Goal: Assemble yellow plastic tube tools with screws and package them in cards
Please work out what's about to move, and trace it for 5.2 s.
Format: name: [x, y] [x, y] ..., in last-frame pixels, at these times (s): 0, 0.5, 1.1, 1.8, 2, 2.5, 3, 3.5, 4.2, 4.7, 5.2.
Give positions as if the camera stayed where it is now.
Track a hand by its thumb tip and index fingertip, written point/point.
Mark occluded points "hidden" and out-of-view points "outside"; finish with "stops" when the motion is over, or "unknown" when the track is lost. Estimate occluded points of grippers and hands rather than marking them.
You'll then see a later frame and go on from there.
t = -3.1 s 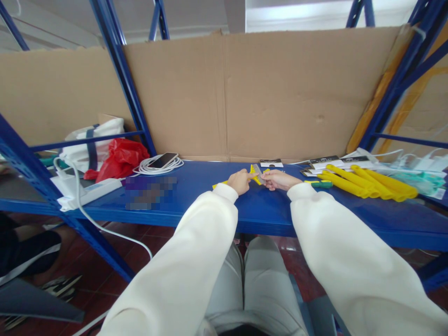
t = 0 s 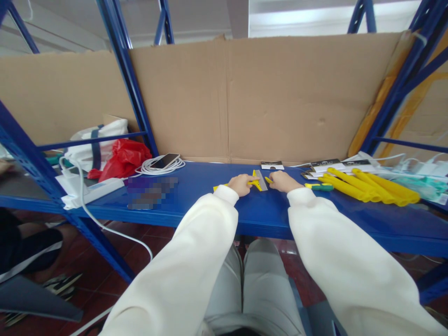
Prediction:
yellow plastic clamp plate: [269, 180] [270, 175] [272, 171] [273, 173] [274, 174] [273, 172] [270, 167] [258, 177] [258, 179] [258, 179] [258, 175]
left hand: [250, 186]/[258, 179] [250, 186]/[258, 179] [249, 185]/[258, 177] [250, 185]/[258, 178] [250, 185]/[258, 177] [249, 185]/[258, 177] [250, 186]/[257, 170] [250, 186]/[253, 165] [250, 186]/[255, 165] [250, 184]/[258, 176] [250, 181]/[257, 173]
right hand: [272, 184]/[269, 182] [272, 177]/[272, 179] [271, 172]/[271, 171] [272, 176]/[272, 170] [272, 176]/[272, 169] [270, 176]/[270, 168] [268, 170]/[270, 161] [260, 179]/[256, 168] [259, 180]/[257, 172] [260, 175]/[261, 170] [255, 178]/[262, 180]

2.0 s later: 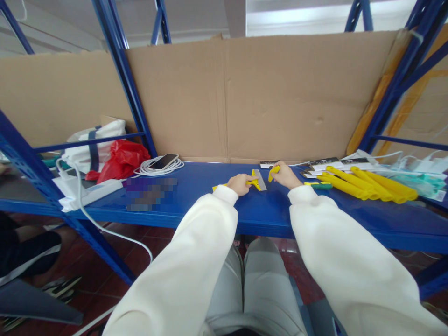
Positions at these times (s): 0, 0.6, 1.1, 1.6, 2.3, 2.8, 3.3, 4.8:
yellow plastic clamp plate: [273, 173] [273, 171] [269, 166] [257, 177] [257, 178] [258, 178] [258, 174] [256, 180]
left hand: [249, 185]/[257, 177] [249, 185]/[257, 177] [249, 185]/[256, 169] [249, 185]/[252, 165] [249, 186]/[254, 165] [249, 183]/[257, 175] [249, 181]/[257, 172] [250, 184]/[256, 177]
right hand: [272, 175]/[271, 168] [269, 175]/[269, 167] [267, 169]/[270, 160] [259, 179]/[256, 167] [258, 179]/[256, 171] [259, 174]/[260, 170] [255, 178]/[261, 179] [256, 179]/[261, 181]

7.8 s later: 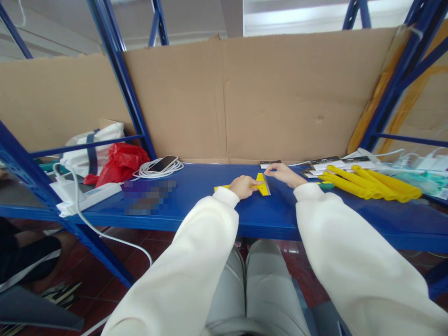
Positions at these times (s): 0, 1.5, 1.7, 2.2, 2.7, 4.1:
yellow plastic clamp plate: [262, 185] [258, 175] [258, 178] [256, 177] [258, 180] [258, 184]
left hand: [256, 189]/[262, 182] [252, 181]/[256, 171] [251, 183]/[255, 173] [247, 183]/[253, 173] [248, 185]/[255, 178] [249, 188]/[256, 182]
right hand: [266, 174]/[264, 175] [253, 178]/[256, 180] [251, 179]/[256, 182] [250, 177]/[256, 181] [275, 170]/[271, 171] [287, 177]/[283, 177]

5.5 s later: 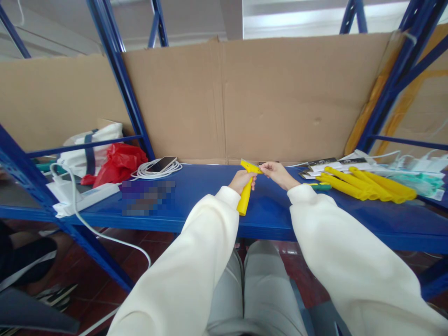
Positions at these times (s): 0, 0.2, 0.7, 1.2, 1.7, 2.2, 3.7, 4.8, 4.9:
green and yellow screwdriver: [314, 187] [314, 187] [314, 187] [314, 187] [314, 187] hidden [283, 165] [276, 161] [276, 162]

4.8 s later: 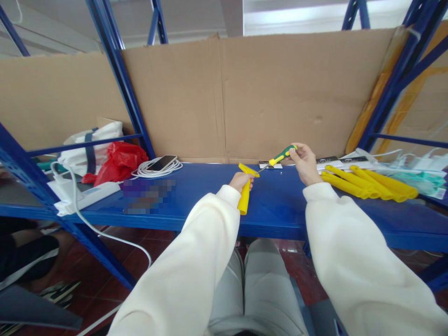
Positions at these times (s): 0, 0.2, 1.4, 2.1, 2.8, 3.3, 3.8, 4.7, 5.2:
right hand: [286, 146]/[287, 143] [286, 147]/[287, 142] [279, 150]/[284, 159] [284, 149]/[286, 152] [285, 147]/[283, 152] [282, 149]/[289, 155] [282, 149]/[284, 154] [281, 150]/[284, 154] [284, 148]/[287, 157]

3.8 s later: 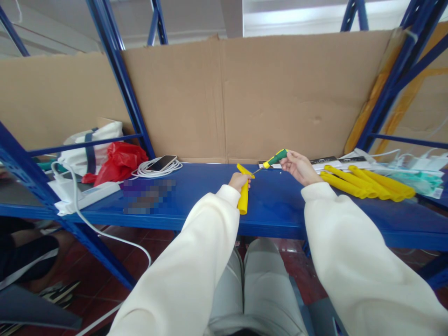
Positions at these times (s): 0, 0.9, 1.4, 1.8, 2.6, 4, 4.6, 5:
green and yellow screwdriver: [271, 162] [270, 162] [272, 164] [271, 163] [271, 163] [270, 164] [271, 167] [275, 171]
right hand: [281, 149]/[283, 154] [280, 151]/[283, 154] [283, 148]/[286, 157] [280, 150]/[286, 156] [280, 151]/[286, 155] [278, 150]/[286, 159] [277, 152]/[287, 159] [282, 161]/[286, 164]

